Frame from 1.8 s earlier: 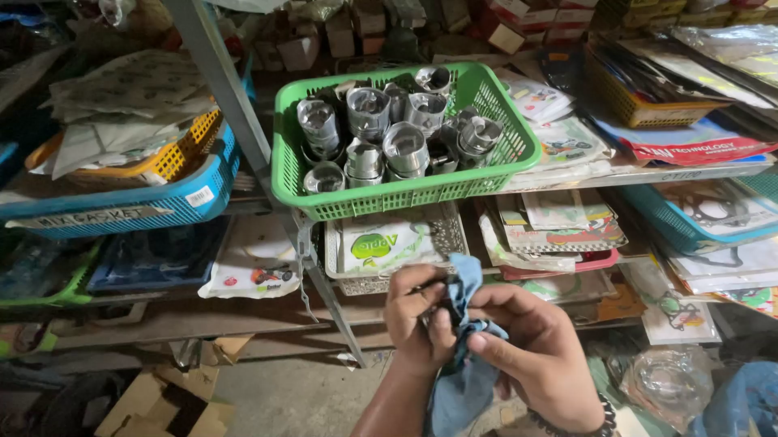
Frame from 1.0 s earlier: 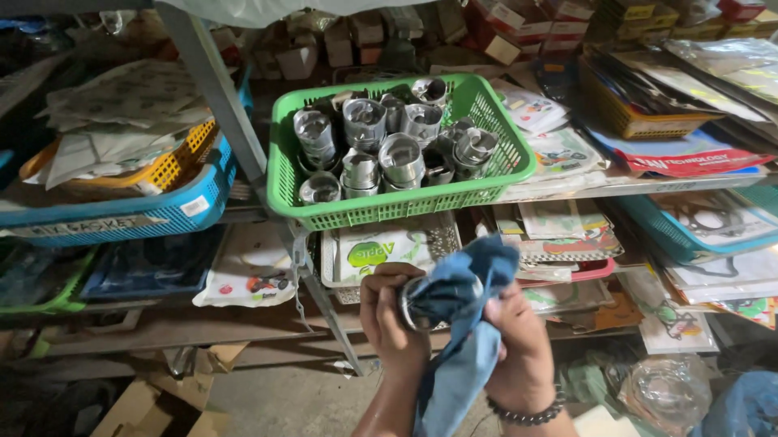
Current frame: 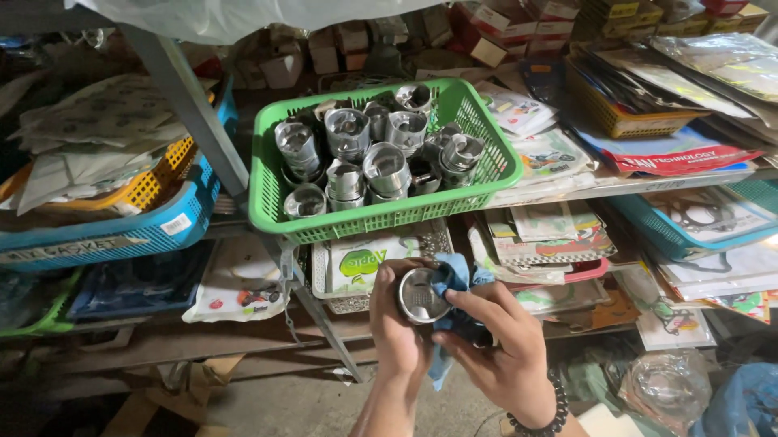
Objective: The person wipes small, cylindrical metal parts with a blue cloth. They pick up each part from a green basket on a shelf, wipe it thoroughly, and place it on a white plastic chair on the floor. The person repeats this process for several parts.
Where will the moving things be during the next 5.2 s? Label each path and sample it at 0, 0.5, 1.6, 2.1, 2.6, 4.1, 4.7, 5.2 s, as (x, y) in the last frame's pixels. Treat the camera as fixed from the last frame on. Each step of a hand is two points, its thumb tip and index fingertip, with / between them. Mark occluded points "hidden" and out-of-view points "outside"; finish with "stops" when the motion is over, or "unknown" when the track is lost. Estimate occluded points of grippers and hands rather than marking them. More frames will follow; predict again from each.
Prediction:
blue cloth: (457, 303) (482, 283) (474, 267) (461, 196) (459, 197) (663, 342) outside outside
metal piston: (424, 295) (456, 280) (449, 232) (417, 112) (408, 97) hidden hidden hidden
left hand: (388, 274)/(419, 269) (420, 269)/(452, 259) (446, 237)/(451, 239) (413, 97)/(398, 108) (388, 112)/(392, 108) (645, 316)/(649, 307) outside outside
right hand: (435, 338)/(448, 294) (471, 309)/(480, 274) (475, 257)/(483, 219) (443, 123)/(433, 104) (424, 108)/(419, 93) (695, 366)/(695, 343) outside outside

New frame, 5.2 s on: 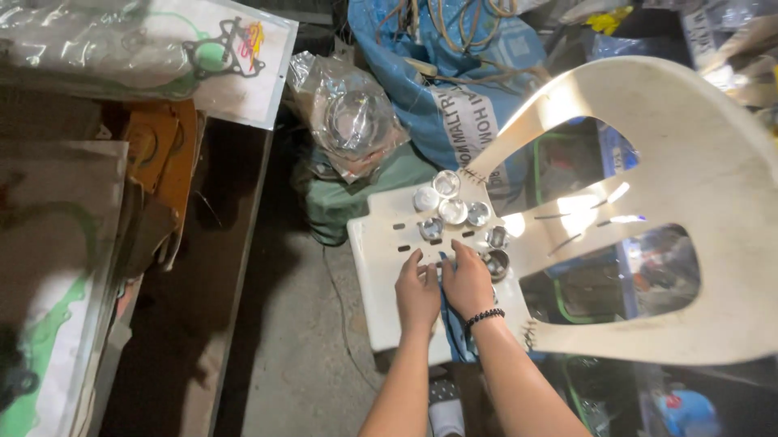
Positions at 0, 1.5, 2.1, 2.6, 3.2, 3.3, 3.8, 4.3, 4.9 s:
blue cloth: (455, 325) outside hidden hidden hidden hidden hidden hidden hidden
left hand: (432, 269)/(421, 253) outside unknown
right hand: (448, 265)/(453, 244) outside unknown

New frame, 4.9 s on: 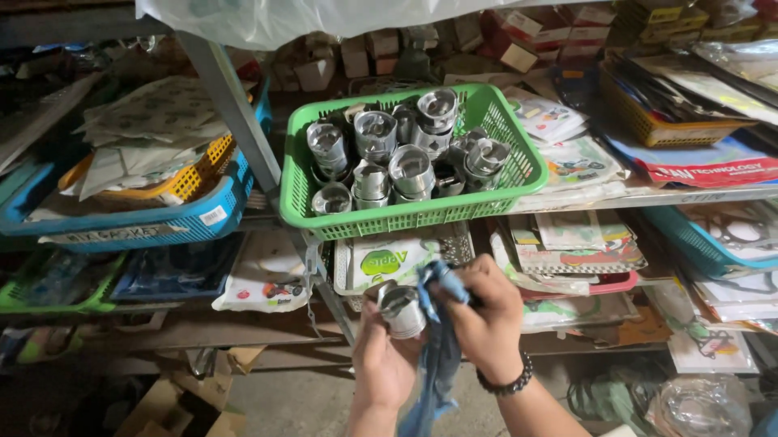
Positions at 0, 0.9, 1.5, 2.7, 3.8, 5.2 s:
blue cloth: (438, 346) (427, 373) (441, 355) (403, 370) (430, 379) (438, 368)
metal piston: (402, 311) (395, 350) (393, 329) (378, 317) (398, 311) (403, 313)
left hand: (370, 310)/(399, 293) (361, 350)/(415, 317) (351, 318)/(397, 292) (333, 316)/(391, 296) (346, 309)/(405, 286) (385, 311)/(408, 285)
right hand: (438, 293)/(445, 290) (442, 352)/(449, 335) (455, 316)/(461, 306) (422, 374)/(405, 360) (446, 345)/(423, 312) (441, 329)/(441, 324)

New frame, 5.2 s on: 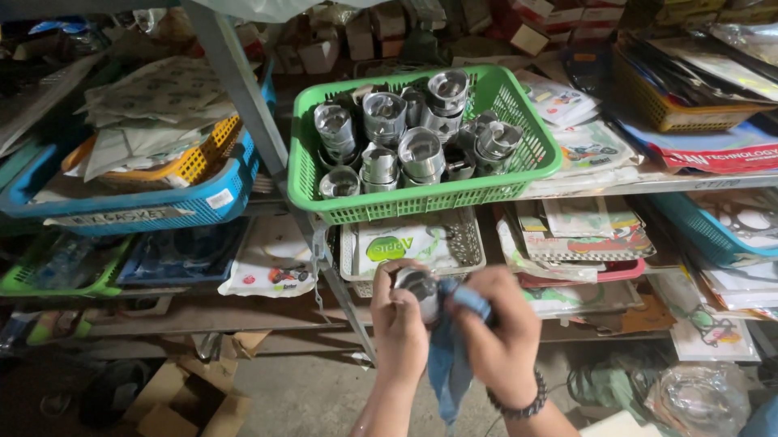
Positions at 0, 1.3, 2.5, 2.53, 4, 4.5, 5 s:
blue cloth: (452, 346) (453, 339) (435, 329) (430, 329) (435, 332) (420, 361) (417, 347)
metal piston: (417, 293) (419, 288) (405, 290) (404, 290) (417, 303) (392, 318) (391, 317)
left hand: (400, 289)/(421, 266) (398, 290)/(413, 251) (368, 280)/(418, 266) (372, 281)/(417, 268) (382, 283)/(415, 290) (356, 287)/(401, 298) (357, 280)/(403, 296)
right hand: (455, 309)/(456, 302) (472, 317)/(472, 301) (431, 327)/(429, 298) (430, 330)/(427, 303) (429, 313)/(428, 290) (410, 362)/(404, 342) (419, 362)/(407, 334)

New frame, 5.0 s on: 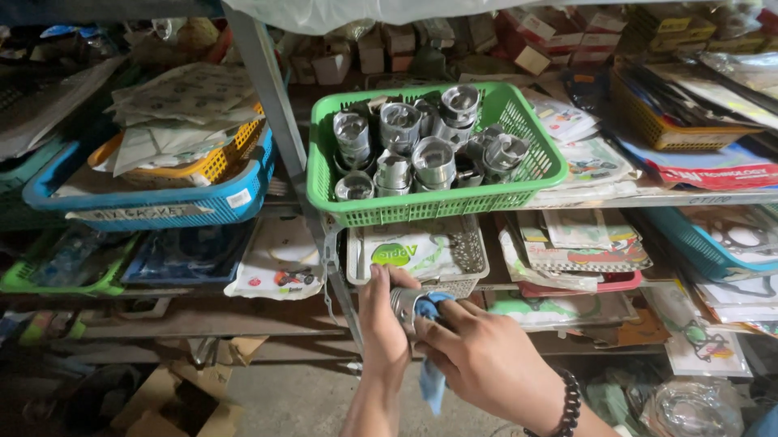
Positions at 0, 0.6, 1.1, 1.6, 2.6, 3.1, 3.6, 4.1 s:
blue cloth: (432, 340) (446, 376) (468, 335) (464, 322) (473, 312) (486, 303) (455, 292) (477, 292)
metal piston: (406, 311) (419, 319) (404, 293) (421, 293) (431, 288) (427, 276) (420, 273) (427, 291)
left hand: (376, 274)/(417, 292) (398, 282)/(429, 301) (344, 283)/(406, 264) (432, 311)/(427, 276) (398, 276)/(447, 256) (385, 265)/(429, 251) (410, 270)/(429, 255) (412, 294)/(429, 259)
right hand: (433, 354)/(421, 327) (437, 358)/(439, 346) (508, 287)/(478, 255) (487, 292)/(484, 253) (498, 301)/(499, 284) (509, 285)/(508, 273) (469, 315)/(469, 302) (500, 251)/(497, 245)

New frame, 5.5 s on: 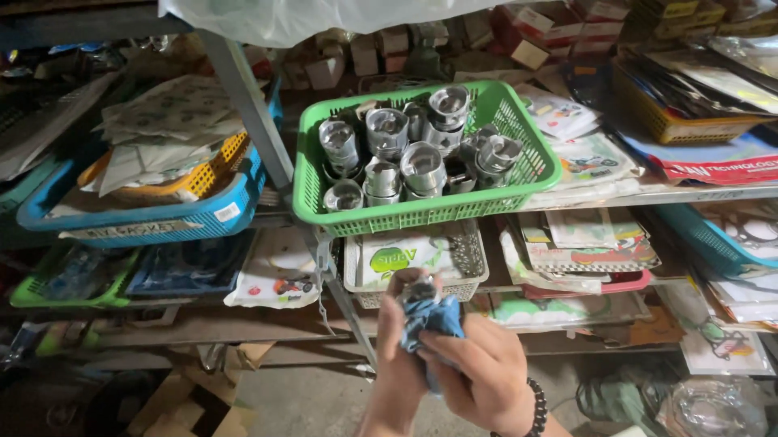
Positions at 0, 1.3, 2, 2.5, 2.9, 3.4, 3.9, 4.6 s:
blue cloth: (432, 325) (450, 334) (428, 341) (453, 313) (476, 314) (474, 322) (474, 364) (452, 351)
metal piston: (419, 295) (422, 309) (423, 312) (428, 329) (466, 342) (439, 337) (451, 331) (444, 313)
left hand: (388, 300)/(427, 278) (374, 289)/(433, 294) (388, 303)/(430, 298) (402, 308)/(426, 300) (515, 366)/(472, 300) (422, 318)/(453, 312) (430, 302)/(466, 302) (419, 292)/(458, 300)
right hand: (428, 353)/(425, 339) (454, 356)/(456, 342) (418, 373)/(432, 381) (468, 302)/(460, 300) (503, 313)/(495, 309) (470, 344)/(475, 343) (485, 323)/(491, 322) (455, 380)/(452, 359)

